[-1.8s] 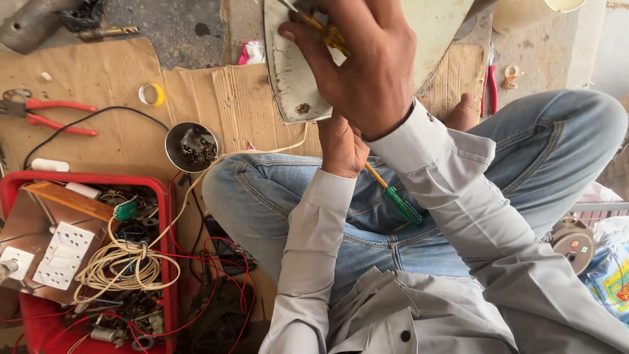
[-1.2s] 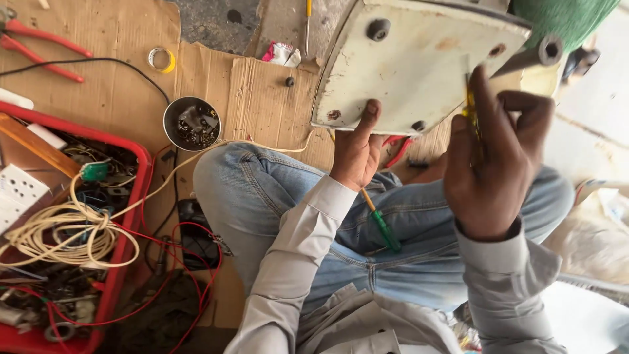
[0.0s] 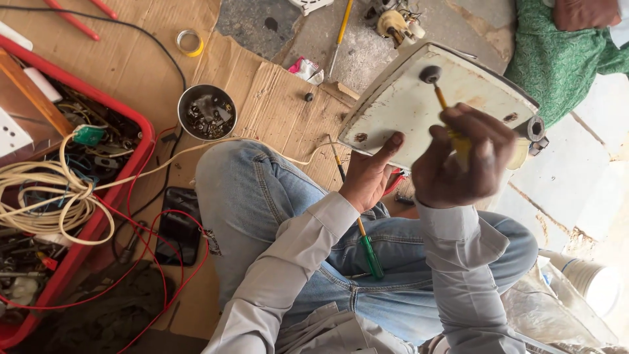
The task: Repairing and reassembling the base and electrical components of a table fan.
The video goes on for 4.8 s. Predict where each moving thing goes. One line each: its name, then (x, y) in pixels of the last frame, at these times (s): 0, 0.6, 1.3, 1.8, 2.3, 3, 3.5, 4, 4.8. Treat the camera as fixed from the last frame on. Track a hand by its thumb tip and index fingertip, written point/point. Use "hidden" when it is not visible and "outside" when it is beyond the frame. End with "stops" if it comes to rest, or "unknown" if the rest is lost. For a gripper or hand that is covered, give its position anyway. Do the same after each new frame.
cream table fan base with stand: (432, 110) (429, 111) (441, 109) (455, 109) (439, 91) (440, 97) (449, 94) (445, 94) (425, 104)
small yellow-handled screwdriver: (452, 126) (444, 117) (287, 156) hidden hidden (388, 162) (384, 163) (403, 173) hidden
black rubber foot: (309, 96) (309, 96) (309, 96) hidden hidden (363, 133) (366, 134) (378, 125) (339, 128)
left hand: (398, 141)/(393, 127) (399, 142)/(395, 125) (396, 138)/(397, 123) (392, 130)/(389, 117) (392, 126)/(395, 121) (372, 131)/(388, 130) (377, 129)/(396, 129) (401, 133)/(404, 125) (382, 131)/(376, 119)
right hand: (433, 121)/(474, 127) (440, 131)/(479, 125) (280, 153)/(268, 143) (310, 99)/(309, 90) (275, 161)/(259, 145) (373, 146)/(370, 133) (363, 143)/(371, 136) (381, 152)/(391, 161) (373, 159)/(379, 150)

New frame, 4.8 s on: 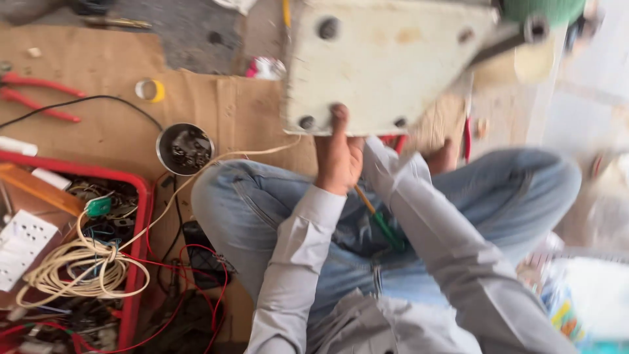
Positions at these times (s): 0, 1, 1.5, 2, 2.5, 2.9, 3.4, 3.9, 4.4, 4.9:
cream table fan base with stand: (378, 64) (345, 69) (364, 73) (370, 77) (374, 77) (379, 77) (375, 79) (372, 80) stops
small yellow-handled screwdriver: hidden hidden (500, 84) (509, 72) (491, 84) (492, 88) (482, 85) (480, 101) (527, 117) (496, 101)
black rubber foot: (307, 123) (291, 127) (298, 128) (301, 130) (304, 130) (308, 131) (306, 131) (304, 132) (305, 129) (305, 134)
black rubber foot: hidden hidden (454, 43) (453, 46) (454, 45) (468, 41) (464, 45) (457, 46) (454, 45) (451, 51)
left hand: (341, 112)/(337, 99) (321, 116)/(324, 94) (332, 116)/(329, 98) (338, 117)/(330, 99) stops
right hand: (360, 136)/(364, 123) (390, 145)/(390, 140) (463, 62)/(479, 46) (460, 55)/(470, 39) (457, 52)/(466, 50) (458, 45)/(472, 55) (451, 39)/(477, 52) (452, 60)/(471, 60) (511, 123)/(551, 115) (496, 105)/(515, 120)

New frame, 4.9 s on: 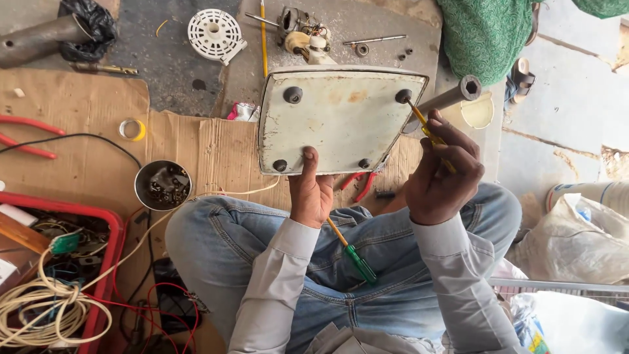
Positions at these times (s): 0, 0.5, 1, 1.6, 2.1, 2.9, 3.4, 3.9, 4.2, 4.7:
cream table fan base with stand: (337, 120) (340, 121) (338, 122) (336, 118) (347, 114) (339, 120) (339, 125) (342, 130) stops
small yellow-handled screwdriver: (431, 135) (424, 129) (430, 131) (420, 125) hidden hidden hidden hidden hidden (414, 135)
black rubber foot: (280, 165) (283, 165) (283, 164) (282, 163) (297, 157) (289, 161) (294, 170) stops
black rubber foot: (403, 96) (405, 97) (405, 97) (400, 95) (408, 93) (401, 94) (399, 101) (396, 110) stops
left hand: (311, 154)/(306, 138) (314, 153)/(304, 137) (312, 154)/(304, 139) (310, 151)/(309, 134) (328, 149)/(322, 138) (323, 149)/(321, 132) (325, 158)/(327, 139) (324, 158)/(327, 145) stops
right hand: (433, 138)/(446, 149) (428, 137)/(439, 145) (412, 126)/(444, 136) (421, 132)/(427, 129) (422, 127)/(413, 104) (425, 131)/(423, 111) (420, 133)/(419, 116) (412, 130)/(412, 117) (416, 129)/(414, 116) (406, 145)/(407, 128)

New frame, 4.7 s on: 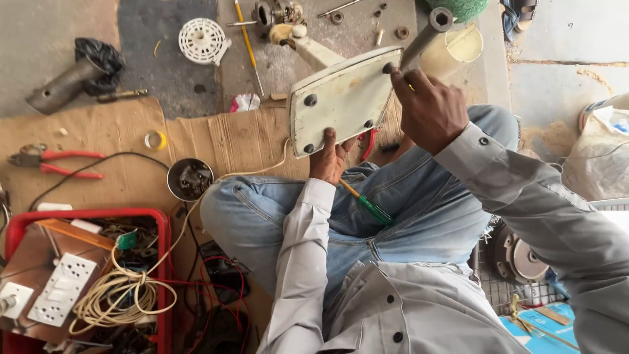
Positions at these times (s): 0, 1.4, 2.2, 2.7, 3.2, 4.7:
small yellow-handled screwdriver: (407, 84) hidden (340, 189) (330, 173) stops
black rubber foot: (309, 148) (314, 153) (318, 151) stops
left hand: (333, 133)/(332, 123) (336, 138)/(335, 125) (332, 135)/(354, 132) (337, 140)/(345, 129) (340, 139)/(344, 129) (338, 137)/(341, 124)
right hand: (402, 94)/(398, 79) (400, 92)/(399, 84) (339, 175)/(341, 168) (324, 176)/(327, 167) (337, 166)/(327, 169) (338, 164)/(331, 170)

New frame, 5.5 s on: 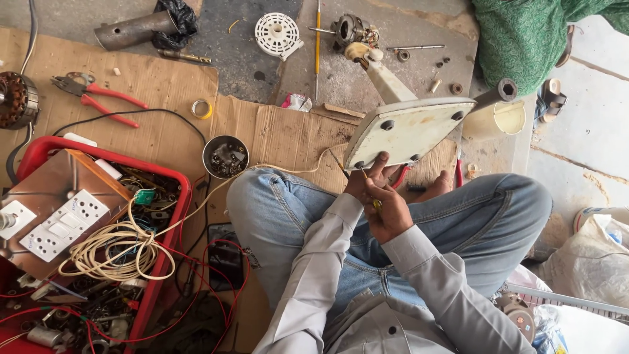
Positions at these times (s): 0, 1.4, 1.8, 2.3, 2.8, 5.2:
cream table fan base with stand: (408, 132) (410, 132) (393, 125) (394, 137) (391, 135) (407, 139)
small yellow-handled screwdriver: (374, 199) hidden (382, 192) (425, 186) (416, 171) hidden
black rubber foot: (360, 164) (359, 165) (347, 160) (348, 165) (347, 166) hidden
black rubber foot: (457, 115) (458, 116) (444, 106) (446, 119) (443, 117) hidden
left hand: (384, 155)/(388, 144) (392, 159)/(395, 150) (375, 153)/(386, 153) (384, 159)/(378, 146) (382, 158)/(377, 145) (384, 166)/(391, 156)
right hand: (371, 179)/(369, 182) (368, 179)/(364, 173) (383, 176)/(379, 173) (417, 181)/(421, 169) (422, 172)/(420, 168) (412, 186)/(416, 172)

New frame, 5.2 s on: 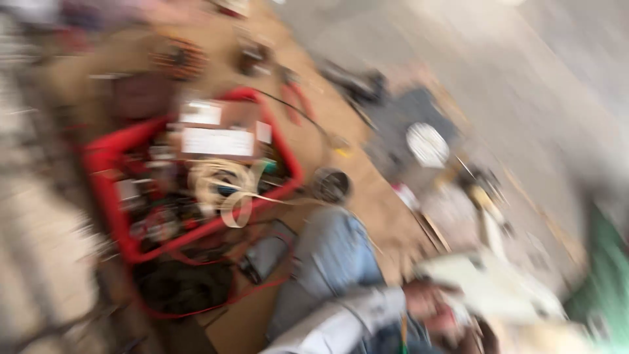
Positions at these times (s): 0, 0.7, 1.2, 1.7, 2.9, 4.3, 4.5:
cream table fan base with stand: (486, 288) (454, 283) (452, 280) (501, 287) (496, 285) (492, 291) (469, 300)
small yellow-handled screwdriver: hidden (505, 314) (498, 301) (494, 308) (495, 307) hidden hidden
black rubber foot: hidden hidden hidden (559, 314) (553, 314) (545, 313) hidden
left hand: (448, 291)/(460, 290) (460, 299)/(462, 290) (454, 296)/(456, 284) (467, 295)/(471, 290) (467, 297)/(469, 289) (465, 299)/(463, 297) (459, 309)/(457, 301)
right hand: (467, 329)/(477, 321) (501, 310)/(510, 300) (496, 306)/(501, 293) (506, 301)/(499, 294) (505, 296)/(494, 282) (507, 230)/(521, 238) (468, 240)/(490, 250)

